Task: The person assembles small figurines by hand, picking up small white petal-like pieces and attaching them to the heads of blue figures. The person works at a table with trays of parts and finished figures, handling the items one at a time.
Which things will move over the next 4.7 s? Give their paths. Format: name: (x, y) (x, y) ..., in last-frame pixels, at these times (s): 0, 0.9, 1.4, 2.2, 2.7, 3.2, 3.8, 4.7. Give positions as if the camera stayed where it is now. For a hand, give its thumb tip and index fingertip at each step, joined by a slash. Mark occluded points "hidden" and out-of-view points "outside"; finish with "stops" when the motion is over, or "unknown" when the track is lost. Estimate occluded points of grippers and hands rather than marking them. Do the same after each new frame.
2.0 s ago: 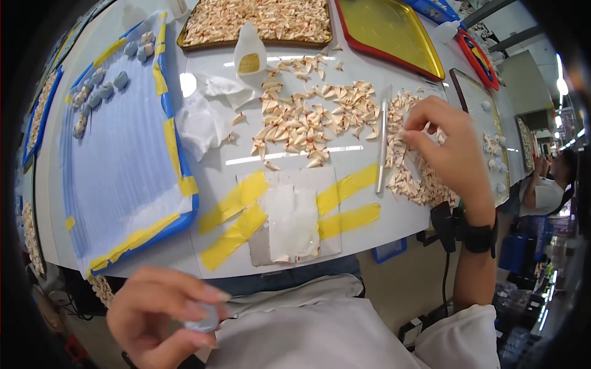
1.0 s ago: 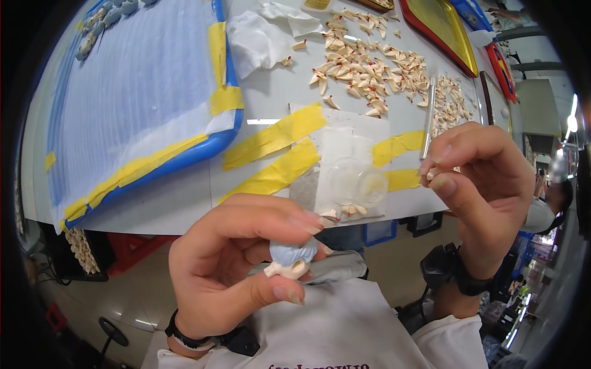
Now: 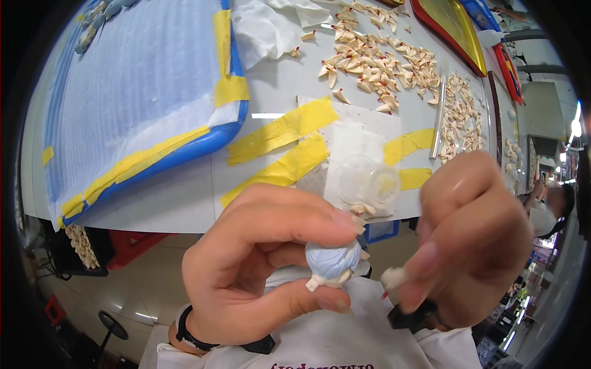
blue-haired figurine head: (332, 260) (298, 246) (274, 240) (302, 253) (323, 260) (331, 264) (512, 181) hidden
blue-haired figurine head: outside outside outside outside outside outside outside (237, 277)
small cream petal-like piece: (392, 279) (317, 259) (284, 255) (291, 254) (295, 254) (304, 272) hidden hidden
small cream petal-like piece: hidden hidden hidden (406, 186) (394, 208) (353, 262) hidden hidden
left hand: (362, 317)/(330, 230) (326, 288)/(285, 218) (327, 291)/(261, 205) (318, 303)/(299, 247) (359, 302)/(310, 214) (345, 306)/(301, 234) (98, 26)/(113, 1) (269, 332)/(196, 236)
right hand: (392, 248)/(426, 243) (418, 100)/(417, 84) (477, 123)/(473, 114) (420, 186)/(432, 180) (398, 213)/(416, 209) (361, 265)/(378, 265) (508, 186)/(509, 173) (457, 127)/(464, 120)

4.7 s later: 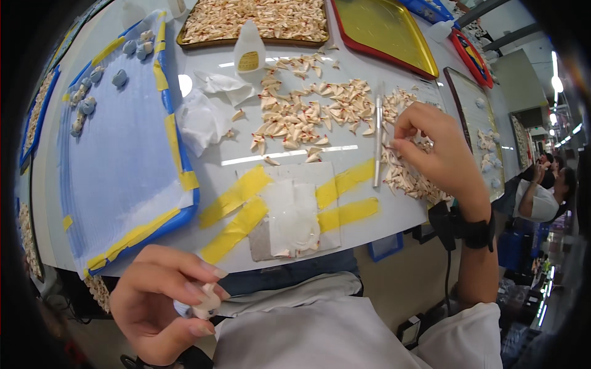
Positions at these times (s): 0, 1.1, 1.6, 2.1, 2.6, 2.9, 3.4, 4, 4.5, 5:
blue-haired figurine head: (197, 303) (233, 297) (251, 289) (281, 308) (231, 285) (244, 286) (239, 282) (255, 285) (269, 289) (293, 311)
small cream petal-like piece: hidden (337, 221) (305, 234) (280, 312) (237, 292) (249, 295) (232, 293) (240, 293) (246, 293) hidden
small cream petal-like piece: hidden hidden hidden hidden hidden hidden (393, 237) (322, 229) (291, 286) hidden
left hand: (207, 331)/(175, 281) (216, 317)/(221, 273) (254, 324)/(238, 264) (289, 326)/(266, 293) (273, 320)/(221, 272) (277, 323)/(226, 272) (266, 319)/(234, 255) (272, 330)/(242, 280) (280, 325)/(248, 262) (312, 329)/(285, 300)
right hand: (403, 143)/(408, 134) (346, 218)/(346, 209) (325, 227)/(320, 225) (295, 292)/(290, 309) (377, 157)/(379, 133) (369, 130)/(371, 119) (389, 243)/(397, 218) (345, 232)/(338, 227) (304, 291)/(306, 278) (304, 331)/(300, 303)

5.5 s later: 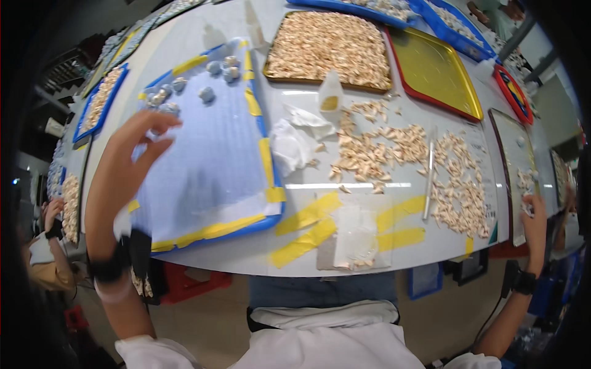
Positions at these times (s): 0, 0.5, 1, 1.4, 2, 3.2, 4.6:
blue-haired figurine head: (206, 94) (186, 111) (269, 286) (312, 302) (320, 303) (333, 286) (285, 285)
small cream petal-like piece: hidden hidden hidden hidden (476, 215) (377, 288) (286, 293)
left hand: (170, 142)/(175, 123) (185, 118)/(189, 110) (273, 302)/(276, 277) (317, 319)/(322, 297) (332, 320)/(318, 283) (342, 317)/(330, 280) (319, 323)/(277, 266)
right hand: (527, 216)/(529, 201) (476, 175)/(472, 159) (452, 166)/(455, 159) (473, 166)/(478, 160) (476, 214)/(482, 204) (368, 299)/(392, 278) (431, 170)/(432, 160)

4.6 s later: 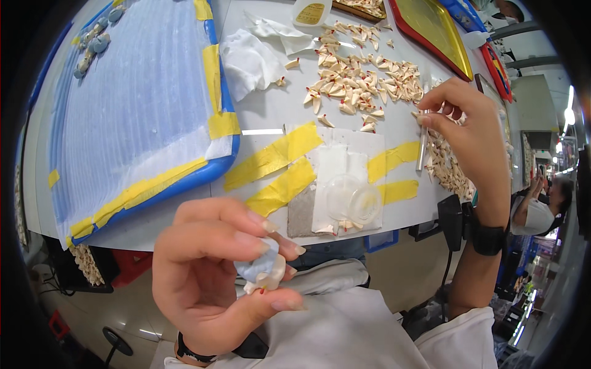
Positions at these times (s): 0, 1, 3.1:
blue-haired figurine head: (260, 264) (301, 273) (506, 180)
small cream petal-like piece: (265, 280) (307, 289) hidden
small cream petal-like piece: (417, 115) (421, 195) hidden
left hand: (320, 318)/(247, 236) (322, 315)/(291, 256) (161, 169)/(155, 87)
right hand: (434, 119)/(436, 109) (427, 202)/(440, 190) (505, 181)/(506, 169)

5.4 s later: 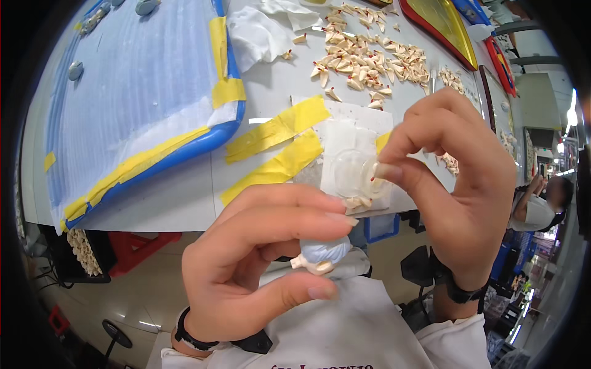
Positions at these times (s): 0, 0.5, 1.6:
blue-haired figurine head: (324, 252) (378, 288) (252, 218)
small cream petal-like piece: (377, 172) (370, 293) (270, 249)
left hand: (336, 306)/(318, 228) (352, 305)/(347, 261) (296, 263)/(252, 209)
right hand: (403, 174)/(410, 160) (373, 271)/(403, 278) (410, 78)/(411, 72)

